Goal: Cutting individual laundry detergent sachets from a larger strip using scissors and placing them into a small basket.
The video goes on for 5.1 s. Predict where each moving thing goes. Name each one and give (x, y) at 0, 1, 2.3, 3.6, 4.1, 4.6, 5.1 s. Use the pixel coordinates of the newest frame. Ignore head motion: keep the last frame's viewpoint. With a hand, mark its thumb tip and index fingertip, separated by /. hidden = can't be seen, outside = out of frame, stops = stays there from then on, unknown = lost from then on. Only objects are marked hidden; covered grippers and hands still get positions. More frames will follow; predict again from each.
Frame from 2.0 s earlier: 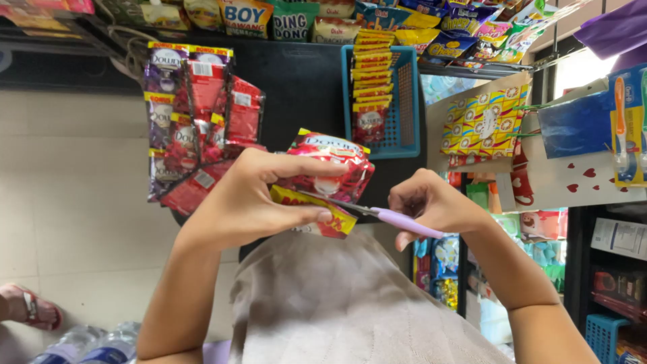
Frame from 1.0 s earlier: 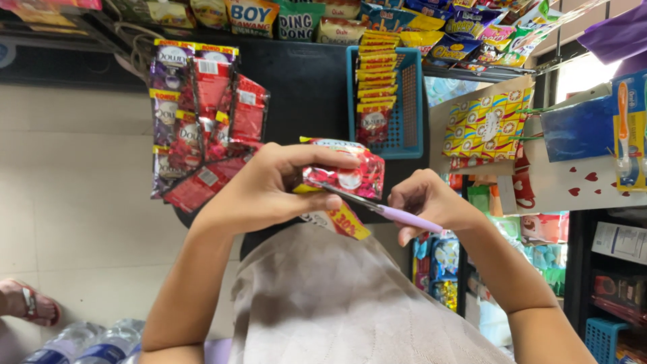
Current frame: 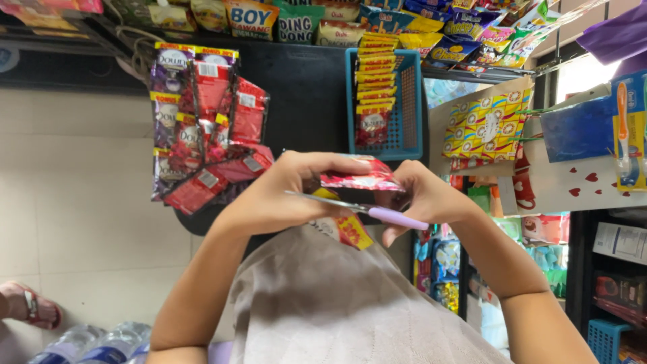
purple-handled scissors: (368, 210) (419, 76) (378, 95) (421, 166) (403, 212) (381, 210) (380, 206)
red Downy sachet strip: (339, 224) (322, 191) (300, 181) (312, 181) (309, 166) (311, 171) (310, 178)
single red Downy sachet: (359, 177) (374, 142) (370, 133) stops
left hand: (347, 212)/(370, 168) (331, 177)/(342, 137) (305, 160)/(305, 153) (301, 195)/(313, 151) (308, 195)/(315, 147) (315, 201)/(323, 157) (317, 201)/(322, 158)
right hand: (387, 240)/(395, 218) (399, 120)/(407, 103) (363, 111)/(373, 101) (437, 210)/(418, 179) (425, 257)/(412, 225) (405, 252)/(395, 228) (401, 246)/(401, 225)

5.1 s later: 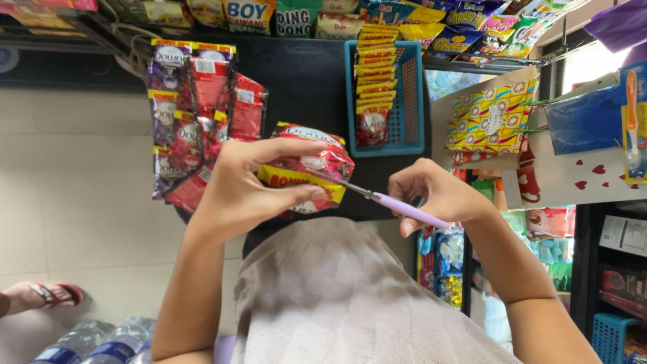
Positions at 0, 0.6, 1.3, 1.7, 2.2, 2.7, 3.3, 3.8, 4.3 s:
purple-handled scissors: (380, 198) (382, 201) (375, 201) (369, 201) (368, 200) (370, 204) (367, 205) (382, 214) (369, 136)
red Downy sachet strip: (308, 170) (311, 171) (318, 178) (325, 180) (327, 183) (336, 200) (340, 202) (332, 198) (342, 232)
left hand: (315, 194)/(320, 149) (315, 199)/(323, 157) (324, 207)/(333, 168) (331, 207)/(340, 171) (333, 206)/(341, 169) (342, 204)/(356, 178) (345, 211)/(359, 181) (335, 188)/(347, 166) (336, 229)/(361, 221)
right hand: (402, 238)/(402, 216) (405, 235)/(409, 217) (396, 234)/(403, 217) (390, 236)/(396, 217) (390, 232)/(399, 215) (391, 235)/(378, 212) (385, 237)/(374, 214) (406, 244)/(405, 221) (368, 157)/(356, 138)

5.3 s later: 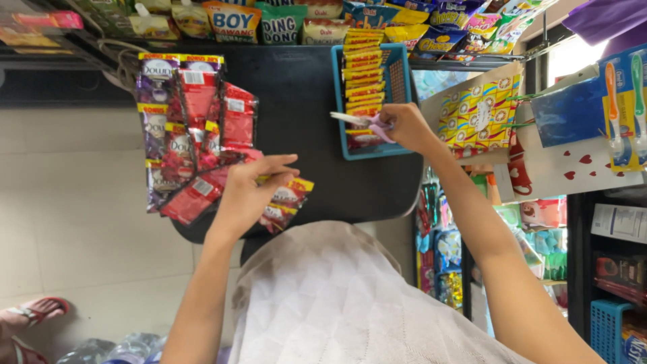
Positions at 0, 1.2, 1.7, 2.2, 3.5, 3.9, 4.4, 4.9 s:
purple-handled scissors: (372, 123) (366, 104) (339, 126) (385, 80) (371, 210) (371, 210) (372, 211) (370, 216)
red Downy sachet strip: (283, 202) (287, 197) (300, 181) (330, 166) (310, 151) (313, 152) (318, 154) (323, 156)
left hand: (287, 176)/(293, 158) (291, 172)/(290, 155) (315, 176)/(311, 130) (321, 208)/(339, 173) (310, 211)/(314, 152) (313, 213)/(320, 153) (313, 216)/(321, 155) (318, 223)/(328, 162)
right hand: (372, 128)/(379, 124) (362, 122)/(371, 106) (325, 161)/(335, 146) (353, 122)/(359, 102) (414, 253)/(389, 225) (412, 253)/(394, 225) (405, 251)/(399, 225) (400, 254)/(393, 228)

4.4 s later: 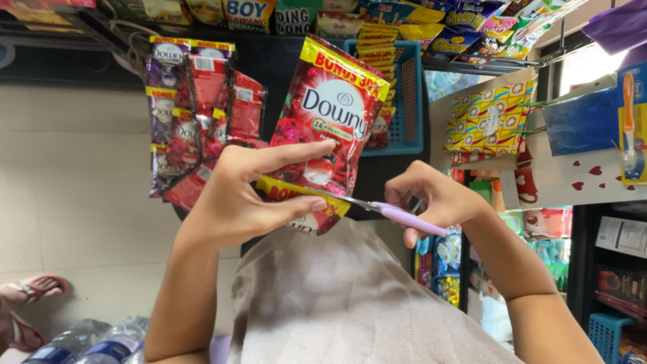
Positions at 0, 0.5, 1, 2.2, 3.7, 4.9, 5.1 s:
purple-handled scissors: (376, 206) (374, 211) (369, 210) (372, 215) (369, 202) (398, 98) (388, 107)
red Downy sachet strip: (326, 142) (331, 144) (333, 146) (340, 186) (319, 213) (302, 181) (300, 182)
single red Downy sachet: hidden hidden hidden hidden (332, 170) (373, 126) (371, 133)
left hand: (317, 205)/(329, 143) (321, 212)/(335, 150) (318, 215)/(336, 153) (343, 225)/(359, 168) (327, 197)/(338, 161) (304, 178)/(309, 154) (302, 178)/(306, 155)
right hand: (407, 248)/(402, 222) (402, 250)/(396, 225) (392, 244)/(398, 223) (386, 244)/(362, 210) (395, 230)/(384, 207) (390, 116)/(402, 107) (382, 125)/(390, 114)

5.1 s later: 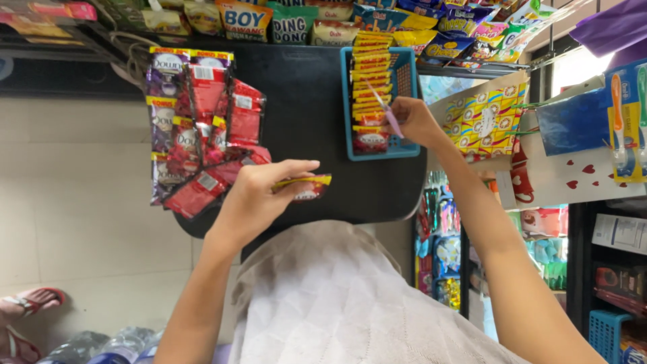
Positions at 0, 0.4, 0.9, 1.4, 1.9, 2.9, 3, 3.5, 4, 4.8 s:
purple-handled scissors: (387, 111) (383, 107) (367, 112) (392, 89) (426, 67) (379, 206) (383, 201) (381, 212) (389, 219) (384, 217)
red Downy sachet strip: (307, 187) (313, 187) (312, 172) (327, 156) (332, 155) (281, 167) (277, 175) (299, 197) (300, 194) (308, 201)
left hand: (309, 183)/(312, 160) (314, 187)/(317, 163) (319, 172)/(315, 161) (329, 195)/(319, 138) (318, 198)/(334, 164) (284, 177)/(281, 134) (282, 177)/(277, 132) (299, 208)/(306, 164) (299, 211)/(306, 171) (308, 217)/(318, 176)
right hand: (382, 129)/(389, 119) (385, 109)/(394, 112) (354, 154)/(358, 126) (352, 138)/(366, 115) (392, 109)/(396, 93) (391, 243)/(372, 226) (407, 244)/(378, 220) (419, 260)/(398, 224) (431, 267)/(410, 231) (426, 265)/(408, 230)

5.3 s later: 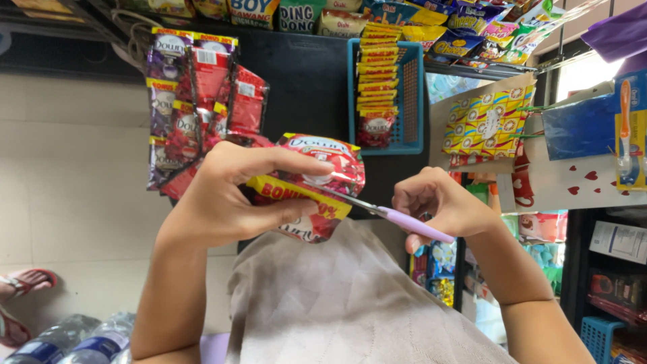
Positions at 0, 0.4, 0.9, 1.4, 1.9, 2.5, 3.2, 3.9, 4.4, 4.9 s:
purple-handled scissors: (382, 211) (381, 213) (376, 210) (376, 212) (375, 213) (371, 209) (363, 207) (406, 116) (425, 66) (381, 119)
red Downy sachet strip: (311, 189) (317, 194) (324, 195) (326, 199) (332, 204) (335, 203) (341, 223) (307, 187) (318, 193) (302, 168)
single red Downy sachet: hidden hidden hidden hidden hidden hidden (362, 180) (326, 160) (368, 132) (380, 133)
left hand: (310, 211)/(323, 168) (318, 214)/(332, 177) (328, 214)/(341, 179) (326, 210)/(339, 173) (338, 216)/(352, 181) (342, 217)/(355, 180) (355, 223)/(368, 191) (313, 180)/(326, 164) (330, 185)/(339, 129) (305, 169)/(310, 157)
right hand: (409, 253)/(409, 226) (407, 254)/(405, 227) (400, 250)/(404, 224) (403, 251)/(399, 226) (395, 248)/(382, 222) (391, 240)/(386, 220) (383, 241)/(368, 212) (395, 164)/(373, 142) (389, 114)/(393, 90) (380, 129)/(388, 124)

